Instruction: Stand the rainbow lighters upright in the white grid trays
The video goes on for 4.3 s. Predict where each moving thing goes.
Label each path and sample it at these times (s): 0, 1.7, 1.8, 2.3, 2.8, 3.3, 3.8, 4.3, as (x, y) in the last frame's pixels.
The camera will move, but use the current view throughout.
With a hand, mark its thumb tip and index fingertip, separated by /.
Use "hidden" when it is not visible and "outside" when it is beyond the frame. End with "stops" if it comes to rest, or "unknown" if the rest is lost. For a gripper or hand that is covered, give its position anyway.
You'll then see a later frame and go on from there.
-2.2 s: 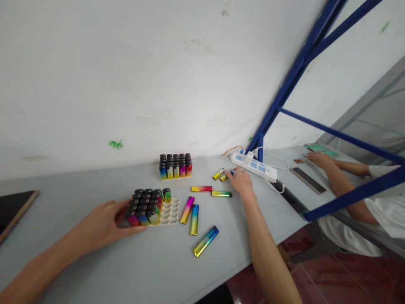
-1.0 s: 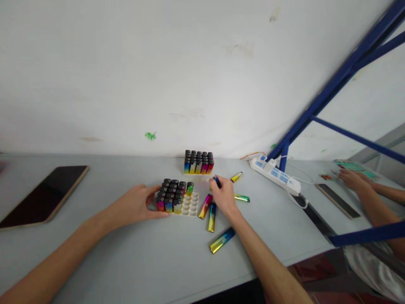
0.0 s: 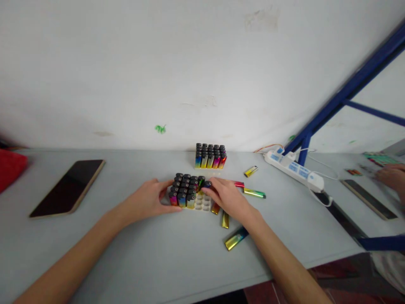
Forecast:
silver and gold lighter: (251, 171) (221, 176) (218, 179) (221, 180) (206, 191) (204, 191) (205, 188) (205, 188)
right hand: (201, 188)/(208, 193) (213, 172)/(219, 186) (209, 176)/(220, 192) (212, 178)/(219, 189) (203, 187)/(212, 198) (198, 195)/(205, 198) (240, 171)/(239, 172) (252, 188)/(253, 186)

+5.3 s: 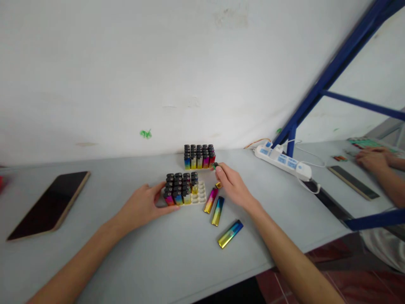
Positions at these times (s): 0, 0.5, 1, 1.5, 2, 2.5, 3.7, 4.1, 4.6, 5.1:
blue, teal and gold lighter: (230, 234) (230, 234) (234, 222) (210, 166) (214, 175) (214, 175) (194, 191) stops
red and gold lighter: (220, 184) (220, 184) (220, 184) (220, 184) (220, 184) (220, 184) hidden (223, 180) (224, 171) (212, 182)
green and gold lighter: (218, 170) (235, 199) (240, 194) stops
right hand: (215, 167)/(212, 174) (237, 201)/(231, 192) (232, 231)/(232, 224) (209, 157)/(207, 165) (204, 168)/(210, 183) (206, 171)/(210, 182) (207, 178)/(209, 184) (226, 184)/(226, 179) (224, 160)/(222, 165) (201, 178)/(211, 190)

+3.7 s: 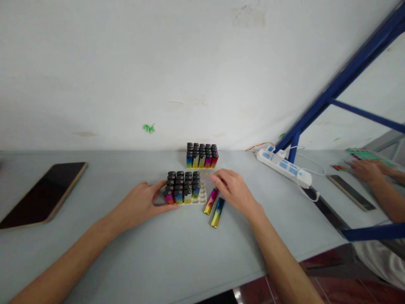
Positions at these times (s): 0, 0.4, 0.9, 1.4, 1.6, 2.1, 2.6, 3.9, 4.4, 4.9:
red and gold lighter: hidden (225, 182) (228, 172) (215, 183) (216, 182) (209, 186) (199, 194) (186, 201) stops
magenta and gold lighter: (211, 201) (211, 201) (211, 201) (211, 201) (211, 201) (211, 201) (211, 201) (218, 189) (211, 181) (221, 176)
left hand: (178, 204)/(168, 193) (178, 204)/(166, 194) (177, 204)/(163, 194) (178, 204)/(165, 195) (179, 205)/(165, 195) (178, 206)/(167, 194) (178, 205)/(167, 193) (178, 204)/(166, 193) (178, 205)/(164, 196) (167, 208)/(156, 201)
right hand: (210, 178)/(210, 185) (227, 185)/(227, 181) (228, 161)/(225, 166) (203, 178)/(213, 191) (206, 178)/(214, 190) (200, 188)/(208, 196) (194, 200)/(197, 200) (209, 198)/(213, 180) (210, 183)/(211, 165) (214, 171)/(213, 179)

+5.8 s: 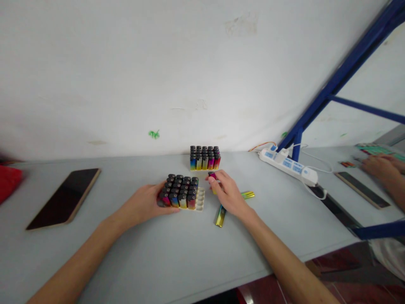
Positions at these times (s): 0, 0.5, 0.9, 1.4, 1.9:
magenta and gold lighter: (213, 180) (204, 185) stops
sky blue and gold lighter: (221, 215) (221, 215) (221, 215) (215, 208) (216, 170)
right hand: (209, 178)/(211, 187) (203, 187)/(207, 191) (217, 185)/(218, 183) (216, 206)/(212, 195) (209, 164)/(216, 176)

